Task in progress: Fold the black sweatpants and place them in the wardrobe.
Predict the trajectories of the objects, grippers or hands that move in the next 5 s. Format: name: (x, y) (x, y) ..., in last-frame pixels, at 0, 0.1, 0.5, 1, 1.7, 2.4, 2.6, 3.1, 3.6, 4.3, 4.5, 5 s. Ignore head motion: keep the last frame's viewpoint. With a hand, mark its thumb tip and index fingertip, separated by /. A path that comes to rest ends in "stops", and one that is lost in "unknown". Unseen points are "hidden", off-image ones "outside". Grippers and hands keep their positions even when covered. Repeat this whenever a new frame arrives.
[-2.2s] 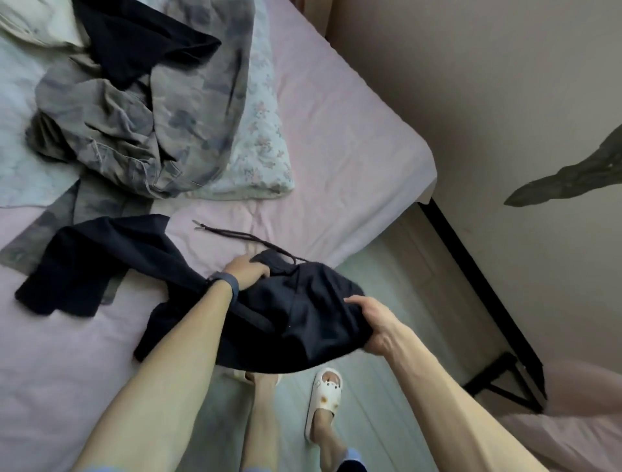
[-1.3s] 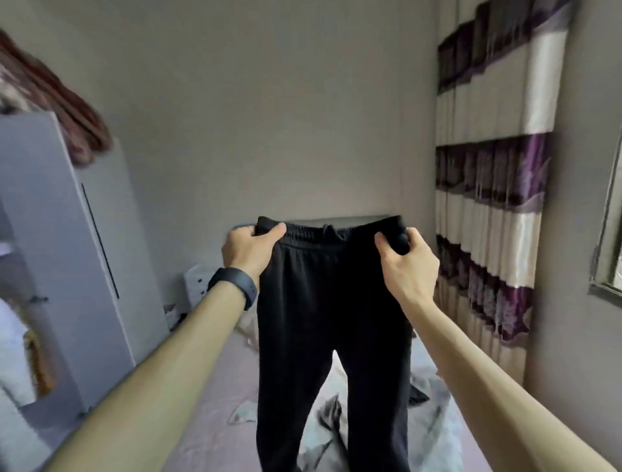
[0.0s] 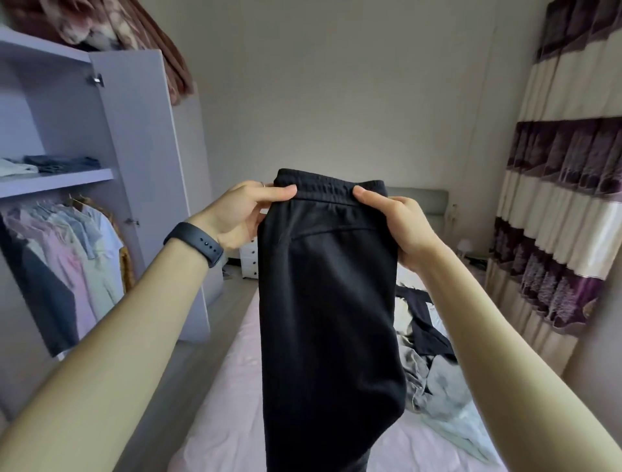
black sweatpants: (328, 316) (323, 312) (314, 296) (306, 336) (307, 430) (306, 433) (306, 440) (303, 408) (307, 412) (305, 403) stops
left hand: (295, 193)/(303, 200) (290, 193)/(301, 198) (290, 210)/(289, 203) (294, 290)/(300, 279) outside outside/(279, 462) outside (285, 417)/(289, 414) (292, 397)/(285, 396) (291, 380)/(285, 380) (290, 379)/(283, 383) (296, 386)/(282, 383)
right hand: (350, 196)/(349, 214) (339, 193)/(343, 211) (321, 205)/(325, 209) (321, 293)/(325, 287) outside outside outside (324, 414)/(323, 419) (320, 399)/(330, 402) (320, 383)/(325, 383) (321, 379)/(326, 379) (315, 389)/(332, 392)

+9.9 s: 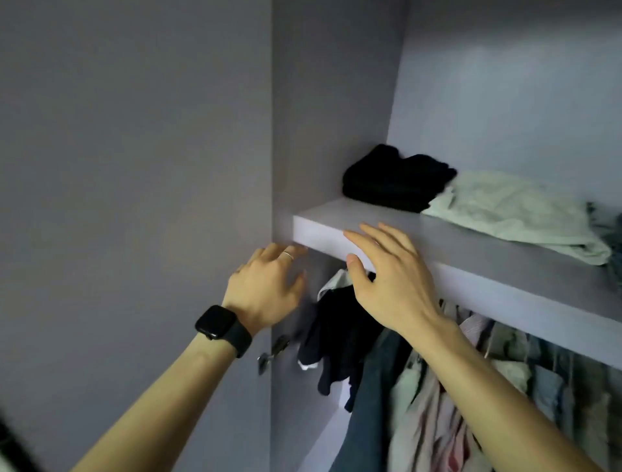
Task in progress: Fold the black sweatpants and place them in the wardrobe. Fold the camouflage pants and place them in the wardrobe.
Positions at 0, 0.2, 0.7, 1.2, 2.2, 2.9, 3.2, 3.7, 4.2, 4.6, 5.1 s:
left hand: (303, 271)/(306, 244) (177, 444)/(187, 403) unknown
right hand: (355, 257)/(351, 232) (252, 398)/(244, 369) outside unknown

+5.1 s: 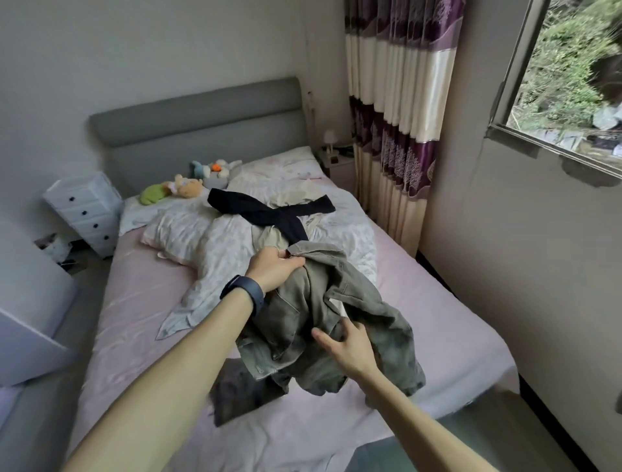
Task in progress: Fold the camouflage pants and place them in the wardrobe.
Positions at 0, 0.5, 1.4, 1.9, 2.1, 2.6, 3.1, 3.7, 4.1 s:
camouflage pants: (326, 316) (329, 325) (344, 314) (352, 335) (349, 316) (321, 177) (302, 179) (278, 179) (211, 181)
left hand: (304, 258)/(295, 265) (275, 359)/(281, 309) (346, 250)/(331, 253) (365, 287)/(366, 280) (317, 273)/(314, 277) outside outside outside outside
right hand: (313, 330)/(327, 321) (339, 259)/(331, 266) (337, 359)/(370, 295) (360, 298)/(354, 302) (369, 267)/(361, 254) (349, 0)/(364, 15) outside/(274, 3) outside outside

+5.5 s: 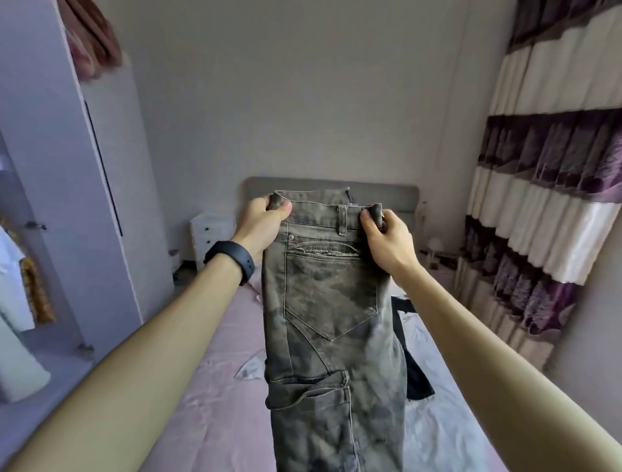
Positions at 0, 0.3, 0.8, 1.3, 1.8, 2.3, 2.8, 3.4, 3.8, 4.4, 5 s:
camouflage pants: (333, 336) (295, 355) (295, 340) (299, 382) (303, 435) (304, 469) outside outside outside outside outside
left hand: (289, 204)/(285, 209) (287, 305)/(290, 299) (286, 290)/(285, 289) (284, 356)/(281, 352) outside outside outside outside outside outside outside
right hand: (364, 212)/(371, 231) (335, 310)/(337, 317) (321, 294)/(320, 298) (311, 363)/(318, 358) outside outside outside outside outside outside outside

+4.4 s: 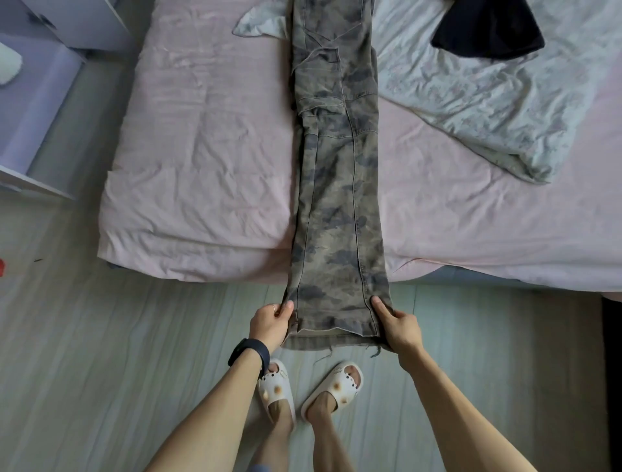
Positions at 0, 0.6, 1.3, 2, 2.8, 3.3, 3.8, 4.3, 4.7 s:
camouflage pants: (337, 161) (335, 167) (356, 116) (376, 77) (341, 48) (335, 72) (334, 87) stops
left hand: (288, 299)/(287, 322) (281, 314)/(277, 306) (277, 298)/(294, 257) (281, 133)/(276, 171) outside/(275, 28) (288, 13)/(291, 30) (295, 35)/(292, 44) (331, 61)/(326, 41) (331, 65)/(324, 43)
right hand: (371, 297)/(372, 314) (372, 312)/(380, 333) (465, 302)/(459, 258) (480, 149)/(494, 140) (403, 6)/(403, 34) (371, 6)/(373, 27) (367, 22)/(377, 32) (344, 52)/(356, 28) (344, 56)/(356, 31)

